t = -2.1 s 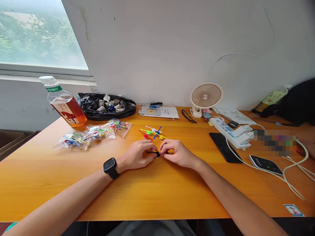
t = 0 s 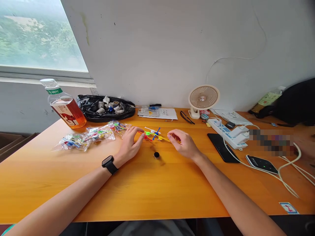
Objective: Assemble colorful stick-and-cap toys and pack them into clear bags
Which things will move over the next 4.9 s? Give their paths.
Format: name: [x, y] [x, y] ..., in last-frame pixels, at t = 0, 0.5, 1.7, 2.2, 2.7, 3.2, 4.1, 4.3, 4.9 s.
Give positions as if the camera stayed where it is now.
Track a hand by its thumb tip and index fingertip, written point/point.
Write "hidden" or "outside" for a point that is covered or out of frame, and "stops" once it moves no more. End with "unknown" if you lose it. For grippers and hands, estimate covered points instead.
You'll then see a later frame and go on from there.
black stick-and-cap toy: [157, 155] [157, 155] [157, 155] [157, 155] [152, 144] [153, 146] [154, 150] stops
white stick-and-cap toy: [153, 131] [153, 131] [153, 131] [153, 131] [153, 131] hidden hidden hidden [155, 144]
green stick-and-cap toy: [148, 134] [148, 134] [151, 137] [151, 137] [152, 135] [152, 136] [151, 146] stops
blue stick-and-cap toy: [157, 133] [157, 133] [157, 133] [157, 133] [156, 134] [156, 136] [161, 146] stops
yellow stick-and-cap toy: [160, 138] [160, 138] [158, 145] [159, 145] [159, 145] [160, 142] [166, 150] stops
left hand: [144, 134]/[144, 135] [140, 135]/[141, 132] [144, 143]/[150, 144] [148, 144]/[153, 136] [154, 150]/[156, 132] [156, 142]/[156, 133] [152, 136]/[155, 135] [154, 140]/[156, 135] [154, 141]/[155, 130]
right hand: [169, 135]/[168, 138] [172, 136]/[168, 135] [165, 143]/[158, 144] [160, 154]/[156, 137] [154, 148]/[156, 128] [155, 143]/[153, 135] [163, 123]/[165, 118] [162, 123]/[165, 118] [167, 112]/[165, 110]

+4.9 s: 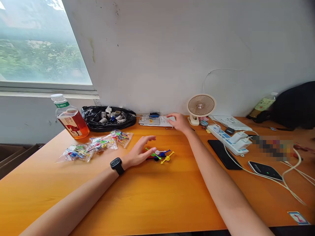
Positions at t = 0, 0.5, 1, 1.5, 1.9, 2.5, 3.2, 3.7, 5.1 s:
white stick-and-cap toy: [157, 152] [157, 152] [157, 152] [157, 152] [157, 152] [157, 152] [157, 152] [157, 152] [153, 131]
clear plastic bag: [164, 122] [156, 137] [155, 141] [152, 133] [150, 132] [149, 135] [145, 133] [140, 129] [150, 134]
left hand: [155, 150]/[156, 139] [147, 135]/[146, 141] [143, 130]/[143, 133] [132, 126]/[136, 132] [140, 133]/[152, 133] [142, 141]/[152, 135] [143, 138]/[147, 132] [140, 131]/[141, 128] [149, 142]/[145, 132]
right hand: [167, 120]/[165, 119] [153, 130]/[154, 129] [154, 131]/[157, 132] [160, 127]/[162, 123] [155, 125]/[159, 123] [157, 135]/[153, 132] [161, 125]/[154, 127] [157, 155]/[158, 151] [156, 126]/[155, 127]

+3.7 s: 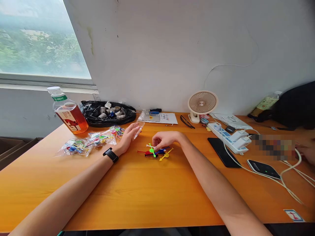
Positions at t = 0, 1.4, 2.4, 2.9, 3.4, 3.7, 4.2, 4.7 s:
white stick-and-cap toy: [156, 148] [153, 127] [148, 134] [142, 141] [143, 140] [141, 137] stops
green stick-and-cap toy: [152, 150] [152, 150] [152, 150] [152, 150] [152, 150] [152, 150] [151, 150] [153, 134]
clear plastic bag: [140, 125] [150, 131] [149, 134] [149, 133] [149, 132] [146, 126] [145, 125] [149, 128]
left hand: [139, 127]/[141, 124] [148, 138]/[145, 128] [147, 145]/[149, 127] [144, 144]/[147, 127] [148, 145]/[146, 127] [145, 140]/[142, 124] stops
right hand: [157, 152]/[157, 148] [156, 123]/[155, 124] [154, 129]/[155, 126] [154, 129]/[154, 132] [159, 129]/[157, 130] [162, 116]/[163, 118] [156, 148]/[153, 146] [160, 130]/[160, 129]

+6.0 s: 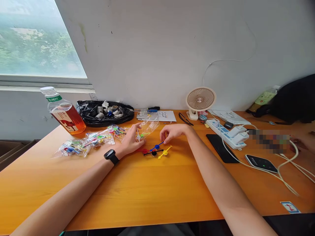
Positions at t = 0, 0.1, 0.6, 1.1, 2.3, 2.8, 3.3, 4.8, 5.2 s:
black stick-and-cap toy: [154, 153] [154, 153] [154, 153] [154, 153] [154, 153] [154, 153] [154, 153] [154, 153] [162, 133]
blue stick-and-cap toy: [157, 147] [157, 147] [157, 134] [159, 118] [137, 126] [138, 131] stops
yellow stick-and-cap toy: [165, 153] [165, 153] [165, 153] [165, 153] [165, 153] [165, 153] [160, 123] [143, 132] [143, 132]
clear plastic bag: [148, 128] [148, 128] [149, 129] [149, 130] [141, 122] [147, 129] stops
right hand: [165, 146]/[162, 142] [164, 147]/[163, 144] [166, 131]/[166, 130] [165, 115]/[166, 117] [165, 149]/[163, 145] [172, 155]/[168, 149] [167, 123]/[169, 123] [155, 152]/[158, 148] [168, 127]/[167, 126]

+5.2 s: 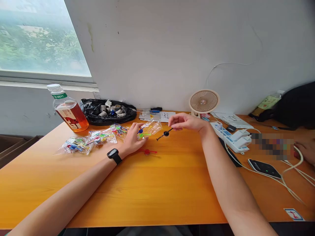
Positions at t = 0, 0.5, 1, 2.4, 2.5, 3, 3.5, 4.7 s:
black stick-and-cap toy: [166, 134] [153, 127] [144, 134] [145, 136] [143, 136] [159, 134] [154, 145] [158, 152]
green stick-and-cap toy: [141, 136] [142, 137] [140, 136] hidden hidden [156, 131] [156, 139] [157, 146]
blue stick-and-cap toy: [141, 131] [142, 132] [141, 131] [142, 132] [142, 132] [151, 136] [146, 139] [149, 148]
red stick-and-cap toy: [147, 152] [147, 152] [147, 152] [148, 129] [147, 131] [151, 133] [151, 139] [154, 147]
clear plastic bag: [150, 128] [151, 132] [150, 129] [150, 132] [150, 130] [152, 132] [152, 139] [153, 148]
left hand: [147, 136]/[146, 126] [148, 138]/[148, 127] [146, 136]/[145, 126] [148, 138]/[147, 127] [147, 137]/[146, 126] [153, 138]/[147, 122] [153, 138]/[153, 132] [156, 139]/[154, 144]
right hand: [172, 129]/[170, 127] [158, 124]/[160, 121] [155, 124]/[160, 126] [152, 126]/[155, 132] [153, 121]/[155, 129] [157, 125]/[155, 127] [154, 128]/[151, 114] [151, 133]/[150, 125]

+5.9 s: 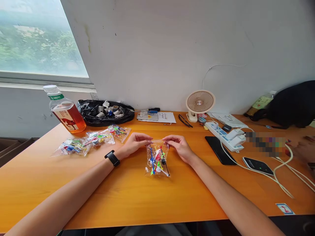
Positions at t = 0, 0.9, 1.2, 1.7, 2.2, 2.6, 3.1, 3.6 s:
yellow stick-and-cap toy: [157, 157] [156, 159] [152, 162] [155, 161] [159, 161] [157, 157] [158, 162] [158, 167]
left hand: [153, 142]/[153, 140] [155, 142]/[153, 141] [153, 142]/[153, 142] [155, 141]/[153, 136] [154, 142]/[153, 142] [152, 140]/[151, 141] [156, 144]/[155, 142] [158, 149]/[155, 151]
right hand: [166, 141]/[163, 140] [162, 143]/[161, 140] [165, 142]/[162, 140] [164, 141]/[163, 140] [162, 142]/[162, 142] [166, 143]/[161, 142] [161, 144]/[160, 145] [159, 149]/[162, 153]

